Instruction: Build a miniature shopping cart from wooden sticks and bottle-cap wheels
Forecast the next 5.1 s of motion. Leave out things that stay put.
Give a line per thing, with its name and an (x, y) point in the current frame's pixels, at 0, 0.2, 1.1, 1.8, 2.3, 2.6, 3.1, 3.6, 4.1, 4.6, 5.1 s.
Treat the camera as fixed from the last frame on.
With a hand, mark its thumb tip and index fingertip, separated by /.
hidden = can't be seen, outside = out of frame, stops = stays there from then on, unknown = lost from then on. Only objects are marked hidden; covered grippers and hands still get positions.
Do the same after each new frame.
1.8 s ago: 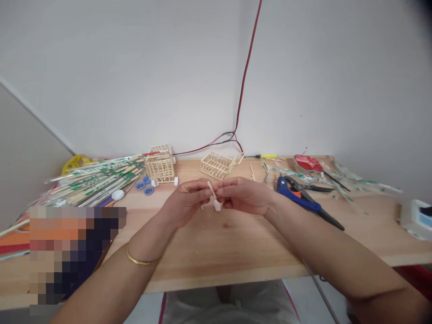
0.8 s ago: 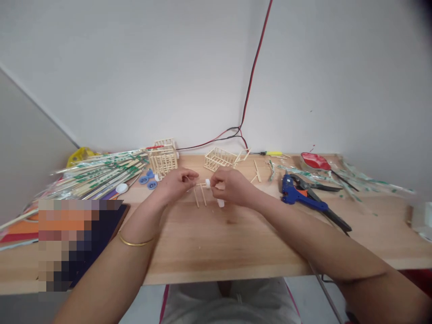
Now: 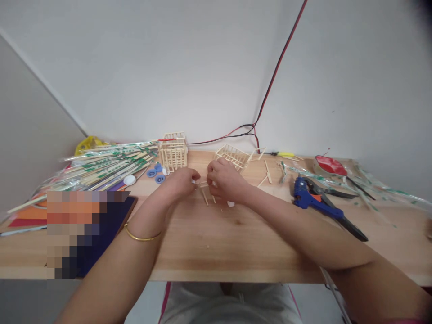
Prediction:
left hand: (194, 185)/(200, 184) (195, 186)/(199, 186) (200, 185)/(198, 188) (200, 184)/(198, 187) (201, 185)/(200, 185) (199, 185)/(201, 183) (198, 184)/(201, 184) (200, 184)/(201, 184) (199, 182)/(202, 186) (198, 181)/(199, 181) (205, 182)/(206, 184)

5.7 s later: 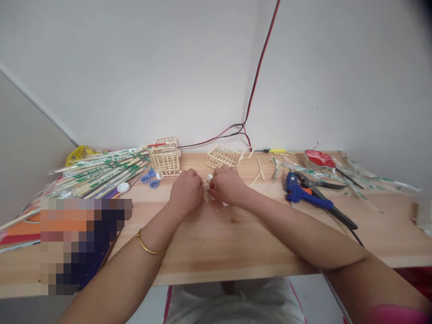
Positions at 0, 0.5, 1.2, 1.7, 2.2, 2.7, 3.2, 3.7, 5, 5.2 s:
stick axle frame with two white wheels: (206, 187) (207, 187) (203, 186) (218, 186) (218, 186) (218, 186) (215, 188) (212, 188) (213, 183) (214, 184)
left hand: (200, 182)/(199, 189) (199, 183)/(199, 187) (196, 171)/(198, 176) (209, 174)/(203, 188) (231, 198)/(232, 204) (226, 188)/(216, 203) (215, 187)/(217, 192) (207, 196)/(210, 201) (213, 188)/(217, 189) (213, 189)/(218, 191)
right hand: (209, 190)/(213, 191) (210, 189)/(212, 190) (212, 184)/(213, 185) (238, 180)/(237, 185) (277, 154)/(272, 163) (305, 143)/(314, 162) (286, 152)/(293, 165) (253, 182)/(248, 184) (228, 199)/(228, 202) (227, 200)/(226, 202)

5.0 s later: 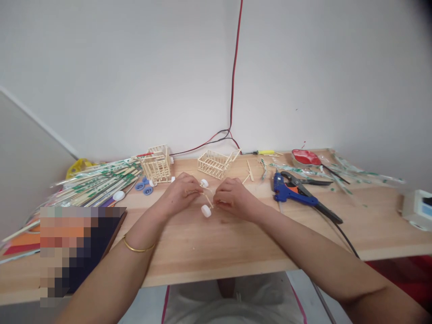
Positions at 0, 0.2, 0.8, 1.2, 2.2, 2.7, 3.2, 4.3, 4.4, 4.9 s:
left hand: (201, 192)/(205, 193) (201, 193)/(206, 194) (198, 191)/(203, 193) (201, 197)/(205, 199) (197, 193)/(199, 196) (199, 196)/(201, 199) (203, 199)/(203, 202) (201, 196)/(206, 198) (202, 197)/(207, 199) (205, 200)/(209, 201)
right hand: (216, 202)/(216, 204) (215, 203)/(214, 205) (214, 207)/(212, 206) (213, 200)/(217, 201) (206, 197)/(211, 199) (214, 198)/(214, 200) (212, 200)/(212, 202) stops

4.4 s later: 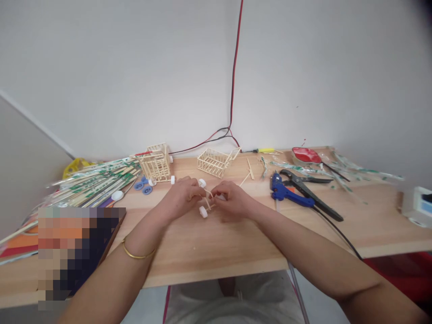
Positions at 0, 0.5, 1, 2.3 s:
left hand: (202, 196)/(208, 198) (206, 199)/(209, 200) (206, 200)/(210, 200) (196, 193)/(204, 189)

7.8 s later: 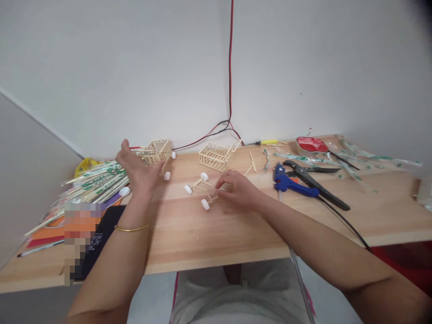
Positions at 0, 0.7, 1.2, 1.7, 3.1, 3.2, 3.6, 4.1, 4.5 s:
left hand: (165, 163)/(125, 141) (195, 178)/(200, 171) (204, 191)/(215, 183) (208, 191)/(215, 190) (206, 191)/(214, 188) (206, 191)/(213, 187) (206, 191)/(213, 187) (201, 188)/(210, 183) (202, 187)/(210, 182)
right hand: (217, 191)/(218, 190) (216, 193)/(217, 190) (214, 193)/(215, 193) (215, 192)/(215, 194) (213, 192)/(216, 194) (214, 192)/(217, 194) (214, 192)/(217, 194) (226, 174)/(226, 176) (300, 164)/(297, 166)

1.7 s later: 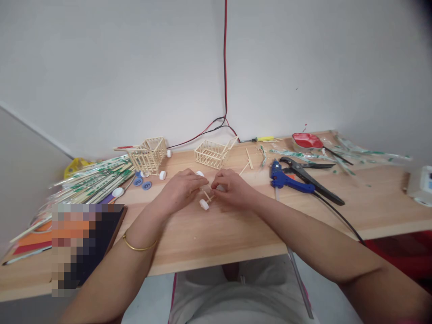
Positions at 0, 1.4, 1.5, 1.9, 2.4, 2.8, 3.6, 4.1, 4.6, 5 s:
stick axle frame with two white wheels: (200, 181) (199, 182) (199, 182) (199, 181) (202, 185) (202, 183) (198, 186) (194, 185) stops
blue hot glue gun: (286, 179) (286, 179) (286, 179) (286, 179) (286, 179) (286, 179) (294, 174) (230, 188) stops
left hand: (205, 190)/(212, 189) (202, 190)/(210, 186) (203, 190)/(210, 186) (202, 190)/(209, 185) (197, 187)/(207, 182) (198, 186)/(206, 180) (197, 186)/(206, 181) (197, 187)/(205, 178) (197, 187)/(203, 174) (197, 188)/(203, 173)
right hand: (212, 191)/(212, 192) (209, 190)/(213, 193) (210, 190)/(214, 193) (211, 190)/(214, 193) (222, 172)/(222, 174) (296, 161)/(293, 163) (288, 178)/(288, 175) (224, 196)/(226, 197) (225, 194)/(226, 197) (223, 195)/(218, 189)

